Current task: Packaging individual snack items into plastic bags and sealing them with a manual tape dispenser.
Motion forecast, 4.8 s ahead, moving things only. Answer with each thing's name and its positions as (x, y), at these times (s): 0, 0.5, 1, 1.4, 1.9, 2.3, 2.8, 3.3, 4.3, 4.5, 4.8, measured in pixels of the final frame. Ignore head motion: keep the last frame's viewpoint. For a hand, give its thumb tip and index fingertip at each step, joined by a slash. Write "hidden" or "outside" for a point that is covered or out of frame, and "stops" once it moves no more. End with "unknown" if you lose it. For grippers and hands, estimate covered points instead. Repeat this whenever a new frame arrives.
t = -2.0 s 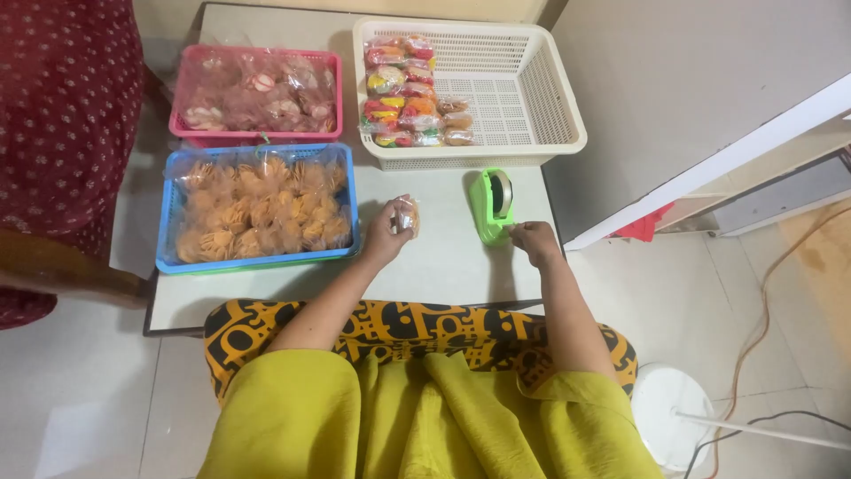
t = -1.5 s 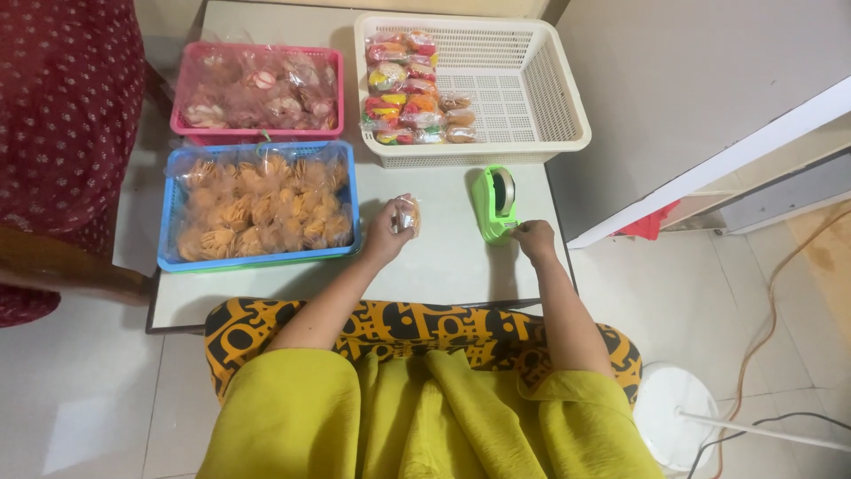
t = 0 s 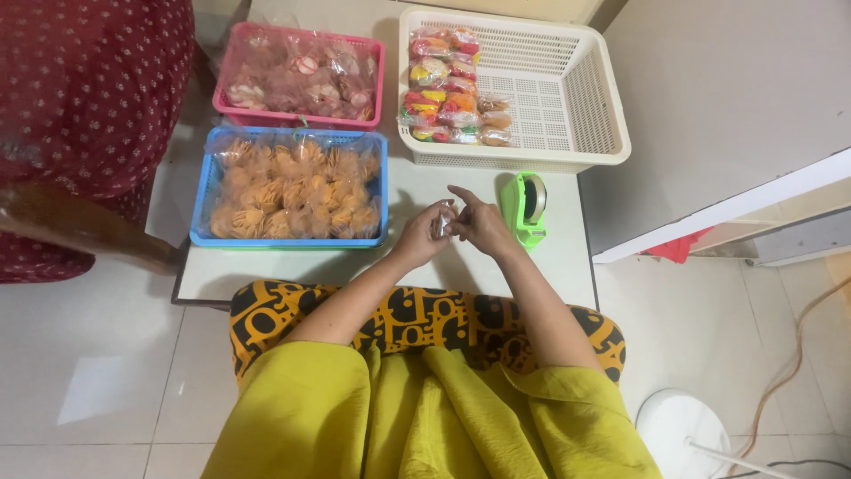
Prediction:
clear bag of brown crackers: (444, 221) (446, 229) (439, 223) (433, 213) (461, 178) (511, 104) (510, 65) (506, 95) (491, 85) stops
left hand: (448, 239)/(453, 216) (439, 246)/(451, 233) (445, 229)/(448, 209) (433, 209)/(429, 185) (455, 178)/(438, 167) (503, 106)/(498, 91) (507, 70)/(504, 65) (505, 80)/(500, 87) (432, 182)/(438, 173) (406, 202)/(410, 195) (390, 201)/(396, 193)
right hand: (450, 231)/(449, 190) (449, 240)/(456, 195) (435, 224)/(450, 192) (448, 202)/(449, 180) (462, 188)/(466, 171) (513, 110)/(522, 96) (514, 70)/(518, 59) (501, 94)/(499, 86) (470, 147)/(467, 137) (453, 175)/(448, 165) (433, 184)/(428, 173)

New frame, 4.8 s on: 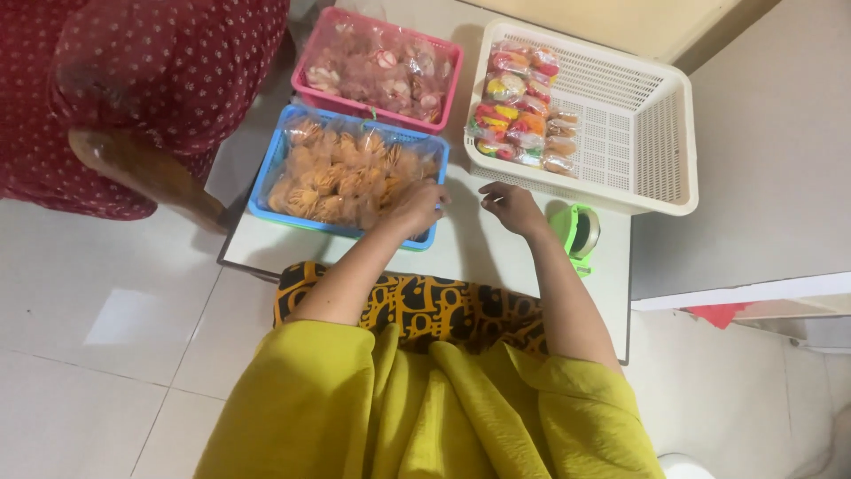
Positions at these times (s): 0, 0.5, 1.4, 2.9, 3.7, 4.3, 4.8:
clear bag of brown crackers: (399, 220) (408, 218) (461, 214) (489, 240) (484, 233) (481, 247) (482, 246)
left hand: (438, 214)/(445, 206) (431, 217)/(435, 216) (465, 196)/(473, 190) (476, 235)/(476, 231) (472, 223)/(470, 222) (468, 241)/(467, 241) (462, 239)/(465, 243)
right hand: (484, 205)/(481, 192) (480, 209)/(476, 196) (466, 244)/(482, 194) (508, 244)/(515, 238) (503, 227)/(509, 226) (505, 243)/(505, 237) (506, 241)/(507, 237)

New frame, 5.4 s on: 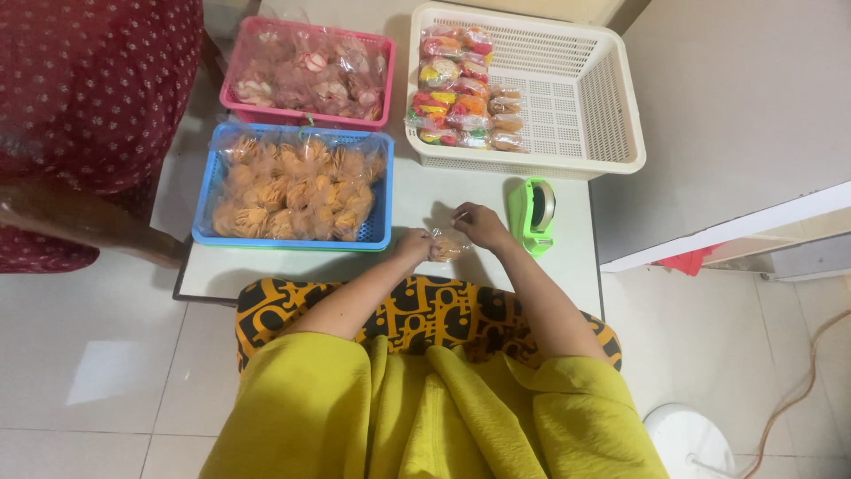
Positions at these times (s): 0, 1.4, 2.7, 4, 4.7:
right hand: (454, 223)/(453, 216) (448, 237)/(441, 229) stops

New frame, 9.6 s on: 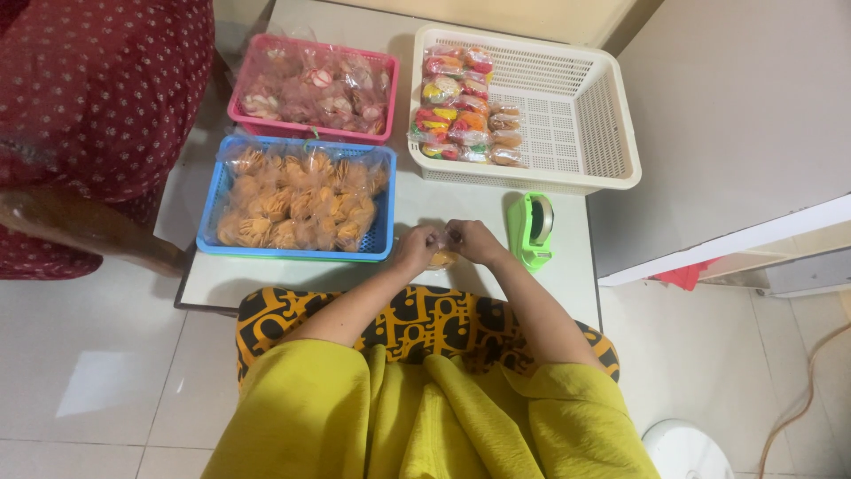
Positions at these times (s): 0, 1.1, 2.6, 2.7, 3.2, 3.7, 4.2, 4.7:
clear bag of brown crackers: (443, 254) (443, 253) (440, 248) (440, 248) (441, 240) (437, 240) (439, 240) (443, 235)
left hand: (437, 247)/(439, 243) (442, 243)/(443, 240) (440, 238)/(441, 234) (441, 240)/(441, 234) (434, 234)/(436, 233) (433, 237)/(434, 238) (443, 236)/(438, 227) (441, 230)/(442, 231)

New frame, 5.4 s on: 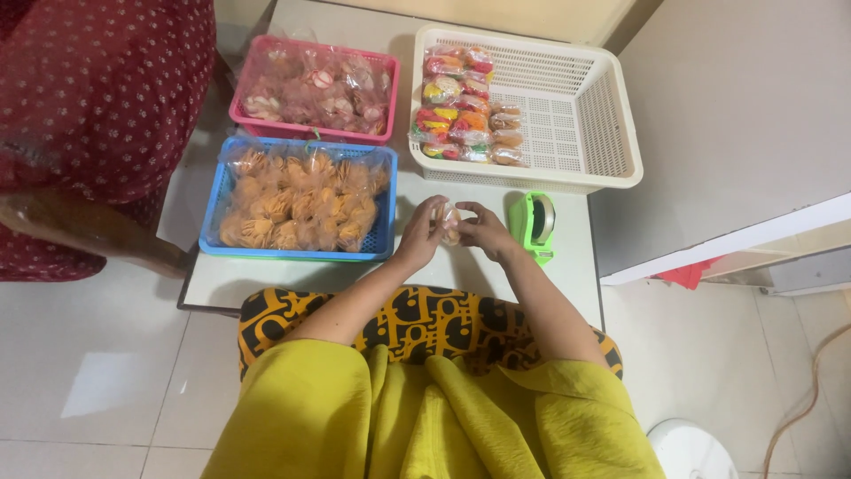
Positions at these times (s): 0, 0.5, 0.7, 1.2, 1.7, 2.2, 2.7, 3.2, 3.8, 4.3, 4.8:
clear bag of brown crackers: (447, 224) (449, 225) (449, 231) (450, 238) (440, 231) (440, 231) (441, 232) (442, 233) (460, 245) (456, 244) (448, 244)
left hand: (447, 219)/(446, 198) (453, 232)/(459, 211) (451, 237)/(458, 212) (452, 249)/(462, 230) (443, 243)/(456, 225) (442, 243)/(455, 225) (444, 245)/(458, 226) (444, 246)/(458, 227) (456, 253)/(469, 230) stops
right hand: (448, 223)/(458, 206) (449, 226)/(456, 208) (448, 232)/(454, 214) (450, 246)/(455, 216) (564, 224)/(565, 226) (547, 242)/(548, 245) (547, 258)/(547, 266) (553, 266)/(550, 264) (480, 246)/(477, 235) (462, 247)/(466, 198) (463, 245)/(461, 207)

